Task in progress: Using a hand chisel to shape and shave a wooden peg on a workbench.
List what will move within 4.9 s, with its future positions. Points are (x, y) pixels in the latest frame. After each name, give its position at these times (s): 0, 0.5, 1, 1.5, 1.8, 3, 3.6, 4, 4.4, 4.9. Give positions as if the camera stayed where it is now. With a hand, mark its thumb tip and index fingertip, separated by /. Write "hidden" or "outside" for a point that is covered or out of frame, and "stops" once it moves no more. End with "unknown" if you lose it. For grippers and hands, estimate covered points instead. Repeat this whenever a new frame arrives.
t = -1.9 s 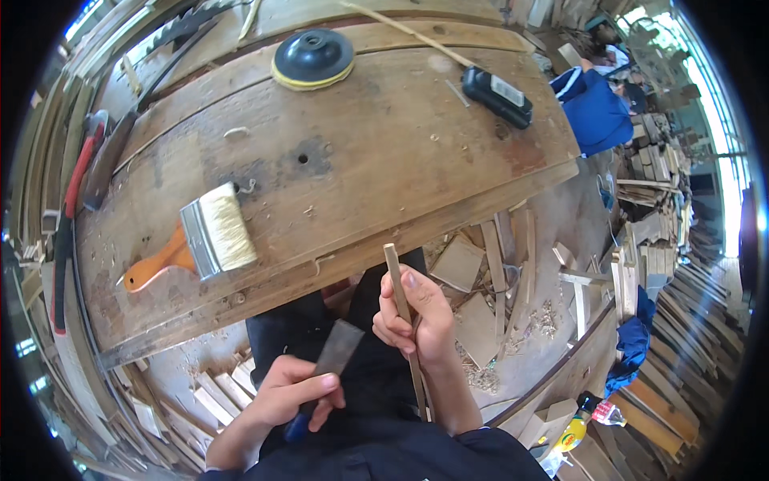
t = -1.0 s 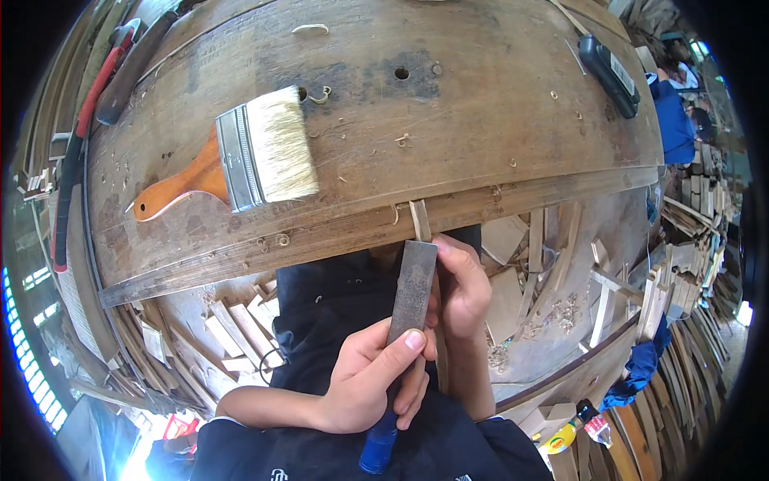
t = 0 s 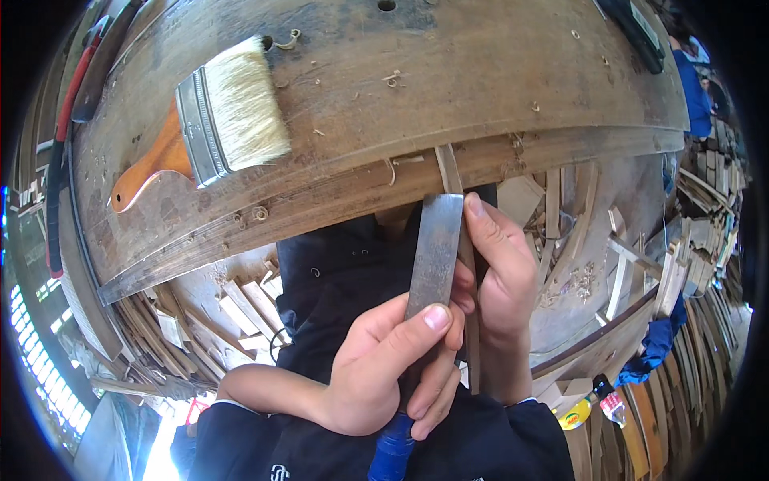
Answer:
wide chisel with blue handle: (427, 301) (422, 279) (430, 298) (429, 296) (448, 272) (429, 297) (417, 300) (419, 302) (433, 304) (467, 293)
thin wooden peg stick: (467, 265) (465, 262) (468, 262) (468, 258) (464, 244) (442, 181) (458, 279) (457, 272) (452, 187) (462, 150)
left hand: (431, 302)/(451, 341) (424, 280)/(447, 326) (432, 302)/(449, 349) (434, 304)/(445, 355) (458, 281)/(473, 327) (437, 305)/(474, 329) (430, 305)/(453, 350) (427, 311)/(459, 348) (427, 285)/(467, 315) (457, 264)/(486, 289)
right hand: (484, 190)/(447, 240) (485, 198)/(444, 244) (486, 195)/(446, 244) (485, 199)/(446, 249) (480, 206)/(448, 243) (479, 203)/(426, 225) (472, 200)/(431, 222) (472, 211)/(435, 230) (477, 216)/(433, 216) (455, 215)/(451, 213)

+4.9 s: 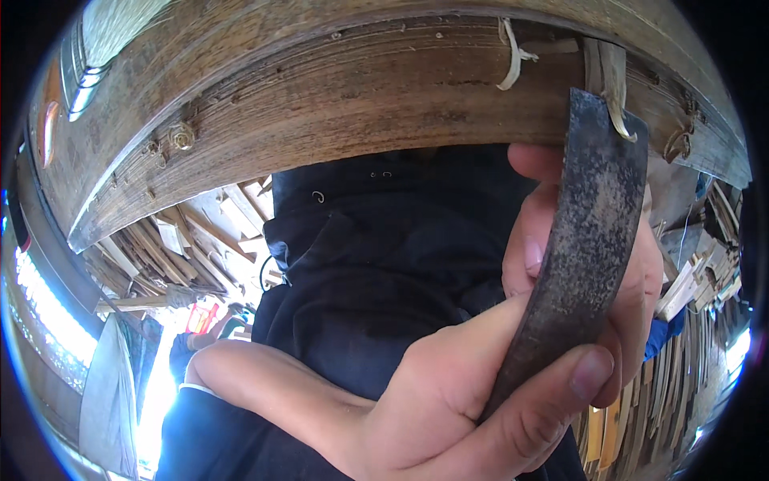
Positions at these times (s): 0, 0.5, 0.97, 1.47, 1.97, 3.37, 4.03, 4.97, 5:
wide chisel with blue handle: (560, 322) (551, 295) (515, 332) (511, 354) (582, 360) (530, 338) (587, 317) (425, 328) (445, 332)
thin wooden peg stick: (607, 75) (574, 90) (538, 109) (559, 120) (629, 86) (578, 100) hidden (546, 244) (540, 244)
left hand: (559, 268)/(588, 323) (564, 258)/(604, 318) (540, 350)/(562, 381) (535, 342)/(570, 395) (579, 327)/(592, 394) (540, 302)/(580, 369) (653, 282)/(661, 346) (393, 231)/(449, 386) (380, 237)/(446, 398)
right hand: (597, 194)/(542, 158) (587, 176)/(503, 138) (613, 203)/(516, 142) (595, 189)/(541, 157) (610, 176)/(554, 157) (599, 207)/(551, 129) (593, 197)/(536, 138) (606, 180)/(536, 150) (600, 176)/(527, 149)

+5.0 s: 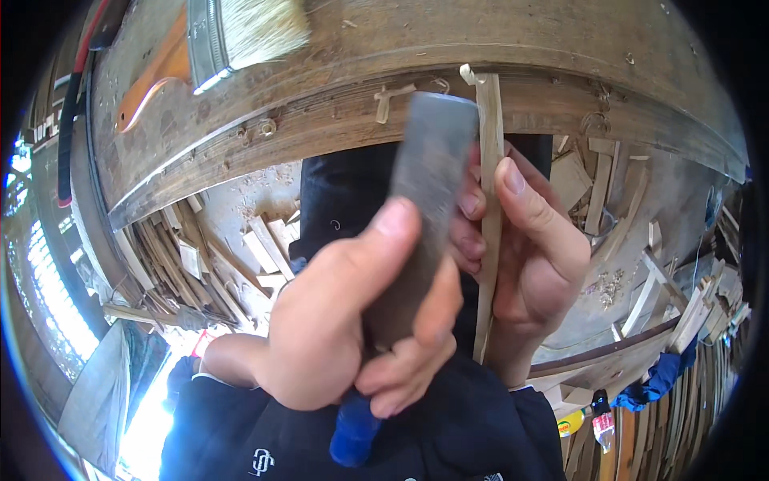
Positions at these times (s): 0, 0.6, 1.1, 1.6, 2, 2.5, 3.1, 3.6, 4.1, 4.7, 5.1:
wide chisel with blue handle: (416, 262) (434, 273) (376, 262) (366, 272) (443, 291) (443, 288) (502, 251) (439, 274) (317, 340) (268, 171) (250, 168)
thin wooden peg stick: (491, 216) (487, 233) (452, 211) (491, 242) (510, 233) (501, 236) (527, 286) (502, 295) (471, 325) (417, 259) (403, 245)
left hand: (375, 197)/(420, 326) (367, 255)/(440, 255) (336, 304)/(333, 275) (375, 369)/(371, 357) (402, 357)/(417, 394) (401, 352)/(420, 394) (466, 306)/(479, 355) (404, 317)/(413, 358) (377, 338)/(369, 346) (373, 229)/(370, 174) (345, 172)/(334, 160)
right hand: (525, 158)/(476, 153) (503, 164)/(461, 160) (417, 196)/(416, 178) (511, 189)/(472, 174) (545, 169)/(484, 175) (523, 176)/(474, 213) (563, 164)/(510, 178) (536, 212)/(489, 248) (499, 278)/(447, 314) (408, 276)/(405, 299) (400, 272)/(400, 282)

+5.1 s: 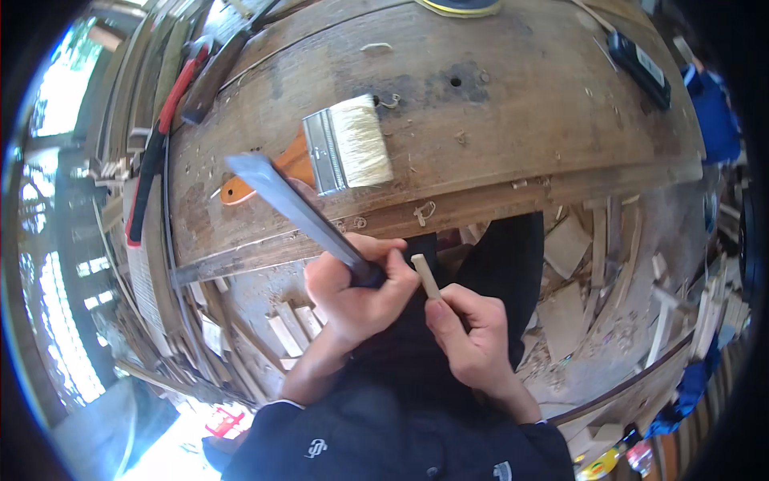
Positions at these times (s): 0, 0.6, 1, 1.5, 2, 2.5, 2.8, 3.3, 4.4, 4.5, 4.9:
wide chisel with blue handle: (336, 247) (437, 315) (435, 322) (444, 327) (461, 325) (456, 314) (450, 323) (447, 324) (446, 321) (446, 323) (455, 323)
thin wooden peg stick: (434, 293) (483, 302) (481, 288) (480, 284) (482, 289) (481, 302) (480, 310) (479, 307) (483, 271) (483, 272) (489, 307)
left hand: (396, 251)/(390, 243) (425, 331)/(431, 368) (425, 343)/(424, 382) (434, 348)/(440, 381) (458, 345)/(466, 368) (454, 331)/(463, 354) (445, 342)/(443, 373) (434, 344)/(436, 380) (433, 339)/(438, 377) (433, 341)/(437, 378) (444, 341)/(444, 379)
right hand: (434, 308)/(433, 320) (489, 244)/(461, 275) (479, 244)/(456, 268) (484, 240)/(457, 268) (487, 242)/(461, 270) (478, 250)/(461, 282) (482, 243)/(458, 263) (488, 239)/(463, 258) (492, 228)/(476, 271) (493, 229)/(476, 271) (502, 232)/(487, 270)

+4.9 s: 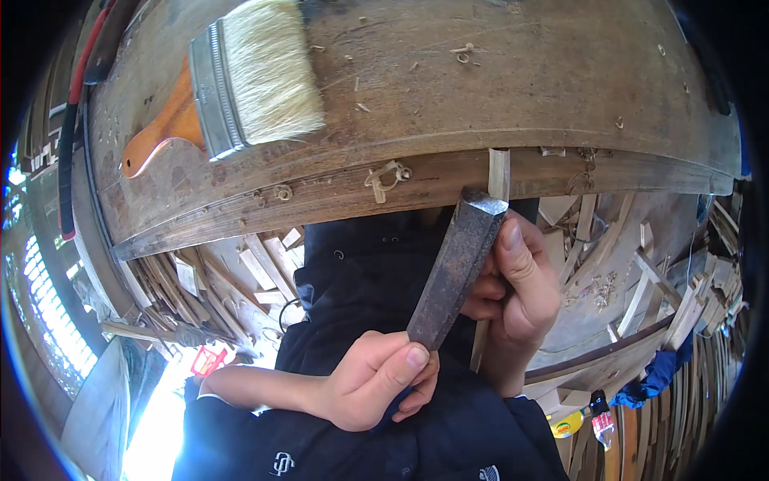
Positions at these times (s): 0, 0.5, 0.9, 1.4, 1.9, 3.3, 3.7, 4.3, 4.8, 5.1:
wide chisel with blue handle: (433, 320) (448, 313) (452, 308) (436, 320) (430, 321) (452, 324) (455, 318) (462, 304) (432, 306) (430, 310)
thin wooden peg stick: (483, 322) (499, 319) (507, 325) (488, 324) (477, 324) (492, 321) (492, 168) (489, 249) (482, 311) (481, 306)
left hand: (416, 349)/(414, 387) (438, 346)/(439, 377) (451, 338)/(450, 367) (425, 355)/(426, 383) (417, 350)/(418, 395) (445, 358)/(450, 384) (455, 356)/(460, 383) (472, 339)/(478, 365) (431, 346)/(438, 368) (430, 353)/(436, 374)
right hand: (518, 215)/(486, 264) (525, 216)/(490, 257) (502, 234)/(480, 261) (503, 222)/(465, 239) (487, 229)/(456, 240) (498, 238)/(480, 241) (496, 240)/(473, 243) (505, 246)/(475, 247) (482, 229)/(437, 228) (482, 235)/(450, 233)

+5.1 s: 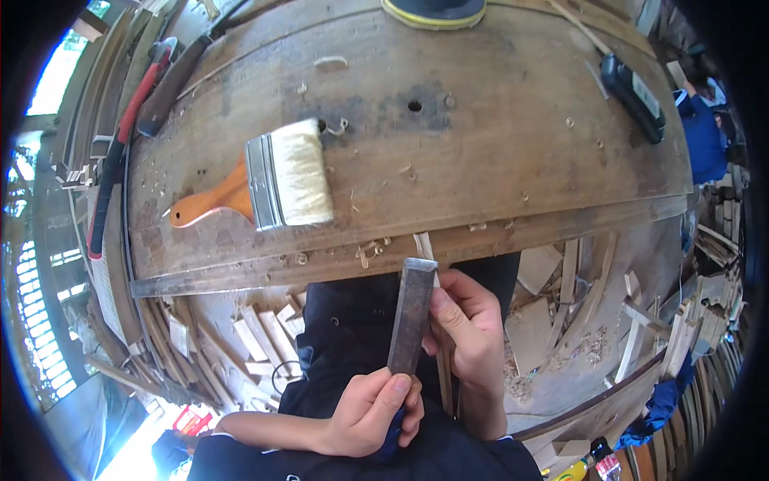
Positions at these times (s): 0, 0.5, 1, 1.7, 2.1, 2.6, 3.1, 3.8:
wide chisel with blue handle: (405, 351) (406, 359) (398, 360) (379, 362) (392, 361) (415, 352) (422, 347) (364, 284)
thin wooden peg stick: (442, 343) (443, 337) (442, 326) (432, 312) (434, 308) (448, 298) (452, 302) (471, 333)
left hand: (405, 383)/(412, 405) (395, 388)/(399, 421) (384, 381)/(388, 420) (368, 383)/(362, 419) (386, 377)/(389, 414) (410, 373)/(409, 404) (421, 363)/(417, 398) (398, 323)/(402, 324)
right hand: (439, 290)/(417, 291) (445, 288)/(425, 287) (444, 290)/(427, 291) (429, 309)/(414, 302) (432, 304)/(419, 295) (448, 300)/(434, 297) (451, 311)/(444, 306) (476, 296)/(451, 313)

